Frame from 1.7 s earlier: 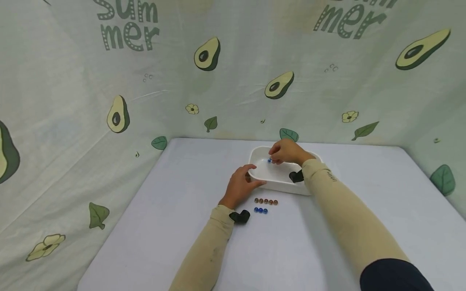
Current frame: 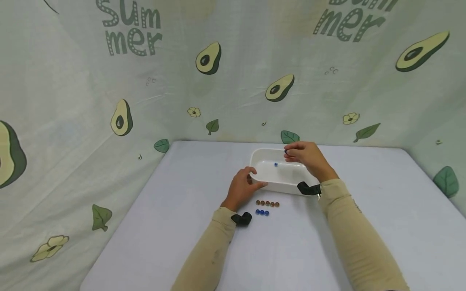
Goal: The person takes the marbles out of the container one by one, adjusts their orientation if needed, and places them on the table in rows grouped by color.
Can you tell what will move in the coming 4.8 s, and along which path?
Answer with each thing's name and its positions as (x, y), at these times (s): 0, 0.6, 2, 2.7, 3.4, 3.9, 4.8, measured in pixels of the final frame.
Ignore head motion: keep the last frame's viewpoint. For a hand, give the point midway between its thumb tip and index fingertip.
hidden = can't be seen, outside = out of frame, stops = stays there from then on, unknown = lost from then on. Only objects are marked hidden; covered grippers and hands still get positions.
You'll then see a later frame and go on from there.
blue glass marble: (286, 154) (289, 161) (285, 189) (276, 206) (272, 212) stops
right hand: (288, 151) (292, 160) (287, 192) (278, 208) (276, 216) stops

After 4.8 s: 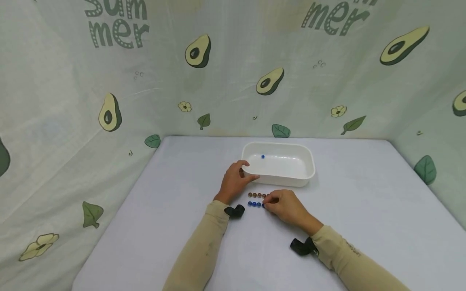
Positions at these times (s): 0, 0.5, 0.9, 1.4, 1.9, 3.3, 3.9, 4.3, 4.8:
right hand: (266, 208) (266, 207) (267, 207) (269, 198) (280, 173) (270, 144) (268, 152) (265, 156) (266, 159)

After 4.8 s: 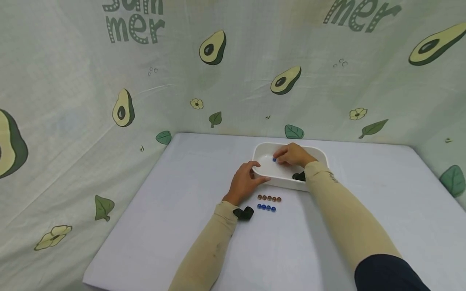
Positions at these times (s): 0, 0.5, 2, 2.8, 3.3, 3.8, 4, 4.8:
blue glass marble: (275, 159) (274, 161) (276, 156) (279, 147) (286, 150) (287, 156) (288, 162) (295, 178)
right hand: (278, 160) (277, 161) (277, 154) (282, 144) (289, 151) (290, 156) (291, 162) (298, 180)

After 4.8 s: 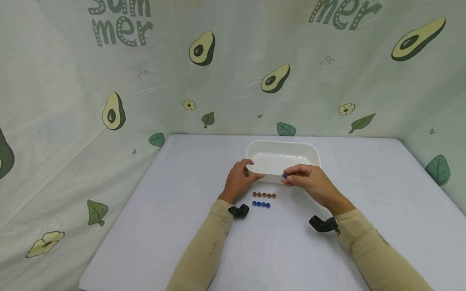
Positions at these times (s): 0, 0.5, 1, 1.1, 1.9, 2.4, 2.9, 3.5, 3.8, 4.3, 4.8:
blue glass marble: (285, 175) (280, 186) (275, 197) (274, 198) (272, 204) stops
right hand: (288, 178) (283, 188) (277, 200) (276, 202) (276, 208) stops

